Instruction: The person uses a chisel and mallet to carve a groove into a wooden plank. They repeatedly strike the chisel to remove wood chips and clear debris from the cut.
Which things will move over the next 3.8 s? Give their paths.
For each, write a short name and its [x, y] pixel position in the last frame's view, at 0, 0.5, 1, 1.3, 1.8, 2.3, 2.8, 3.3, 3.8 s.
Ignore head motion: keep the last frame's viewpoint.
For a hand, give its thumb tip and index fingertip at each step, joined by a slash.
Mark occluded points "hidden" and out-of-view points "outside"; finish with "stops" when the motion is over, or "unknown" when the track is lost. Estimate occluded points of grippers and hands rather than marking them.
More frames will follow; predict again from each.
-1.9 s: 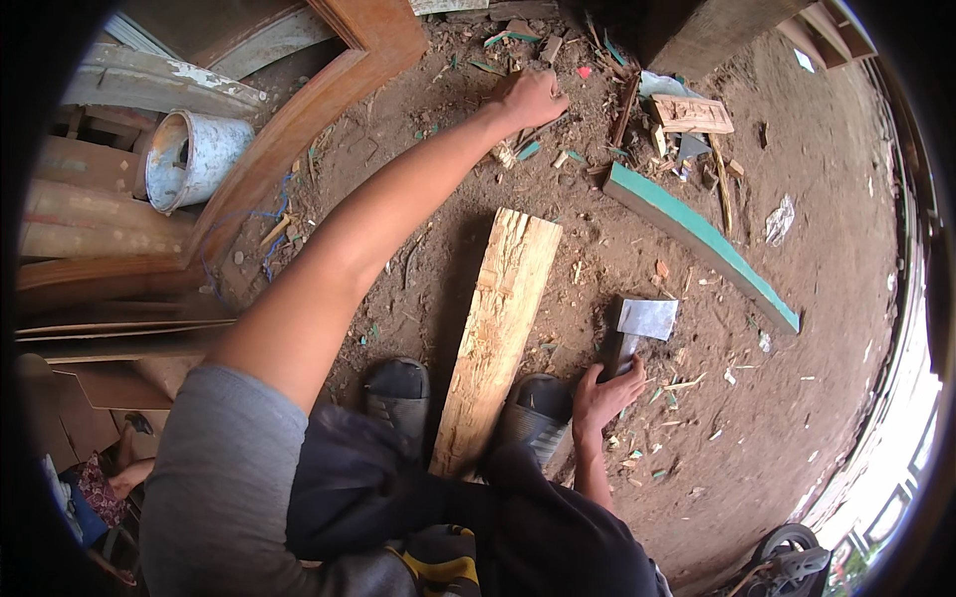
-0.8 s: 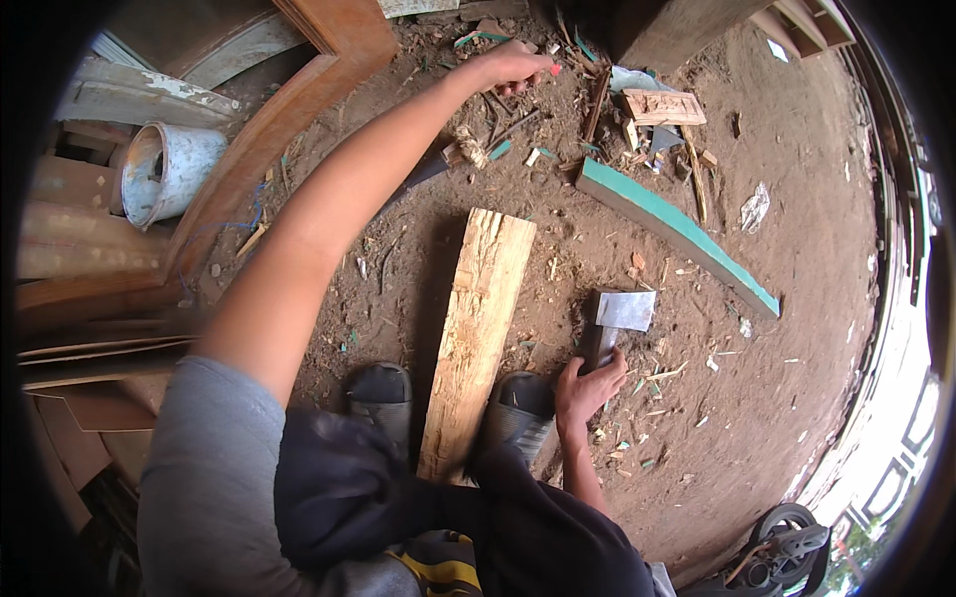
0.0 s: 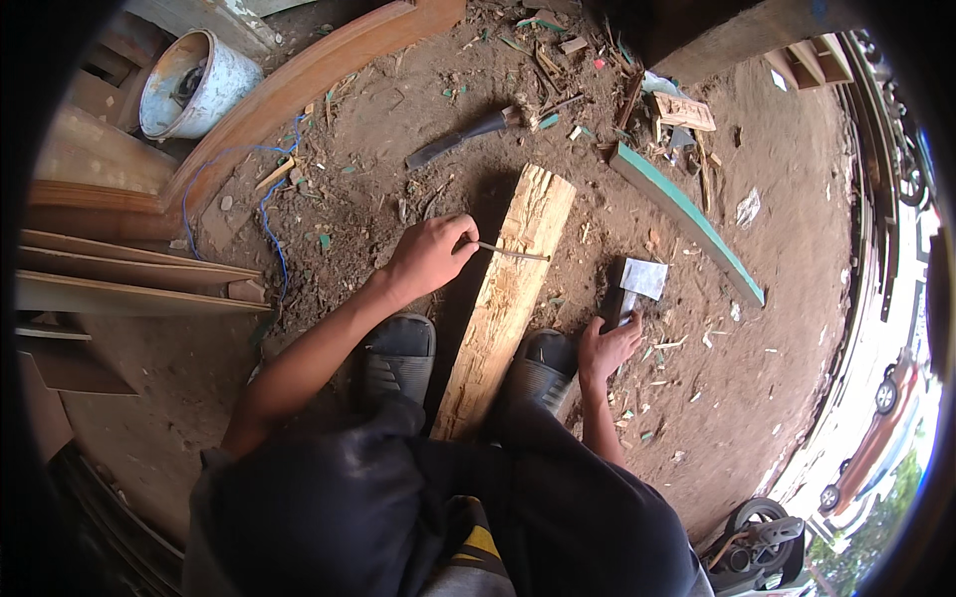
long thin metal nail: [511, 252] [516, 248] [518, 247] [523, 219] stops
hatchet with dark handle: [630, 298] [630, 298] [632, 301] [640, 296] [641, 292] [632, 292] [634, 291] [613, 261] [588, 254]
left hand: [473, 242]/[469, 237] [476, 245]/[475, 244] [479, 255]/[477, 250] [494, 250]/[489, 248] [505, 246]/[500, 247] [509, 244]/[499, 248] [510, 247]/[504, 250] [512, 250]/[503, 258] [508, 256]/[506, 258]
right hand: [605, 322]/[637, 313] [604, 321]/[634, 316] [607, 324]/[628, 328] [623, 315]/[622, 319] [641, 310]/[627, 307] [630, 297]/[616, 295] [629, 291]/[619, 294] [588, 282]/[593, 292] [561, 274]/[572, 278]

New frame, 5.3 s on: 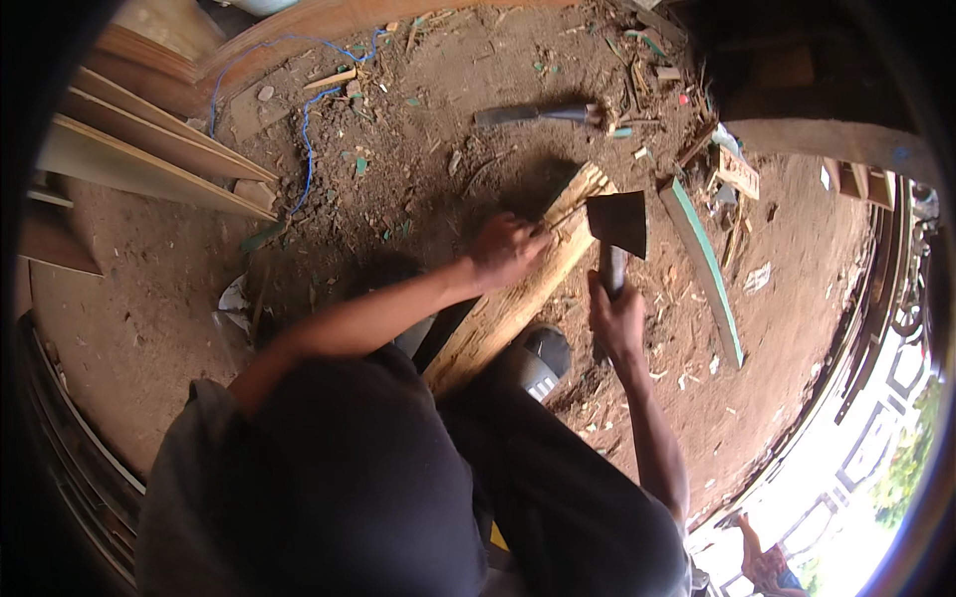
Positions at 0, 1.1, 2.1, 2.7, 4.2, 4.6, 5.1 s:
hatchet with dark handle: [614, 257] [671, 240] [626, 339] stops
left hand: [539, 244]/[540, 238] [543, 245]/[538, 244] [539, 223]/[532, 231] [533, 238]/[528, 232] unknown
right hand: [596, 272]/[598, 287] [636, 265]/[627, 290] [608, 342]/[598, 358] [600, 336]/[588, 351] stops

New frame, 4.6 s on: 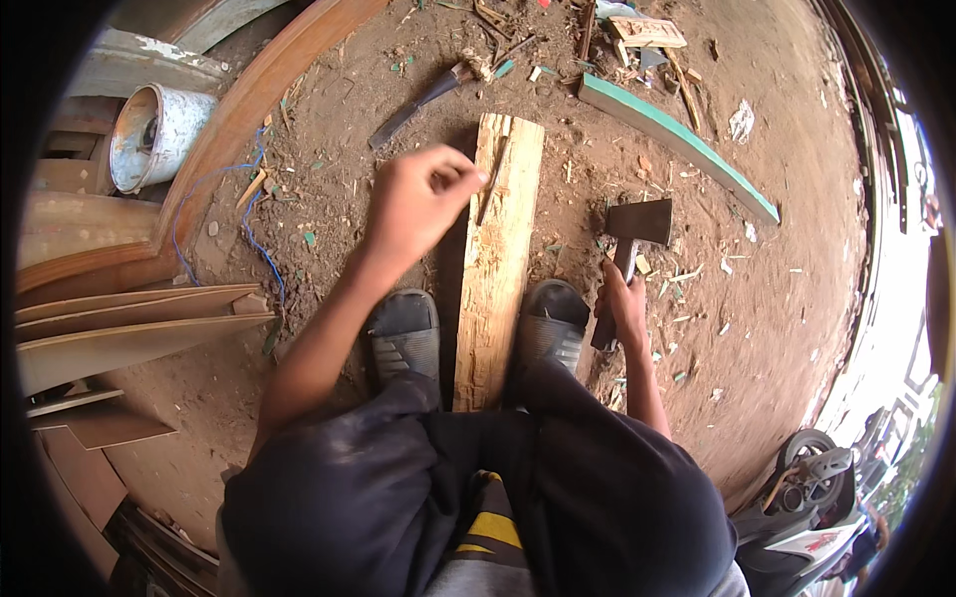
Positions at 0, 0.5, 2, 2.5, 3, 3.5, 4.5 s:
hatchet with dark handle: [627, 254] [629, 252] [550, 169] [524, 184] [554, 171] [568, 165] [564, 180]
left hand: [479, 181]/[477, 174] [487, 206]/[480, 205] [486, 208]/[480, 213] [486, 208]/[471, 221] [489, 208]/[474, 223] stops
right hand: [607, 264]/[608, 282] [610, 264]/[609, 283] [543, 211]/[556, 219] [528, 228]/[547, 228] [548, 202]/[561, 213] [556, 198]/[572, 212] [559, 218]/[571, 235]

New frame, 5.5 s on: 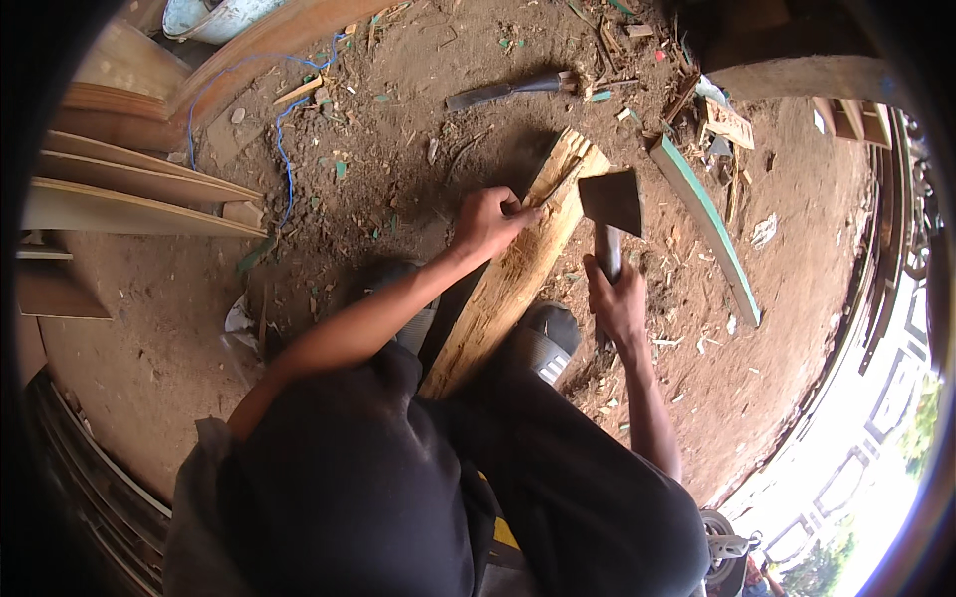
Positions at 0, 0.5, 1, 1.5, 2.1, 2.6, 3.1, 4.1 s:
long thin metal nail: [559, 184] [557, 178] [558, 173] [560, 157] [566, 156] [557, 154] [562, 170] [577, 177]
hatchet with dark handle: [608, 236] [632, 321] [629, 322] [629, 322] [632, 322] [635, 321] [634, 320] [652, 200]
left hand: [538, 213]/[515, 218] [538, 198]/[523, 195] [541, 192]/[535, 188] [555, 173]/[547, 172] [564, 173]/[561, 168] [557, 167]/[556, 161] [558, 186]/[556, 176] [566, 198]/[568, 185]
right hand: [593, 260]/[596, 277] [618, 325]/[607, 340] [618, 323]/[604, 337] [619, 323]/[604, 338] [622, 320]/[606, 337] [628, 321]/[616, 339] [628, 321]/[615, 340] [635, 245]/[640, 252]

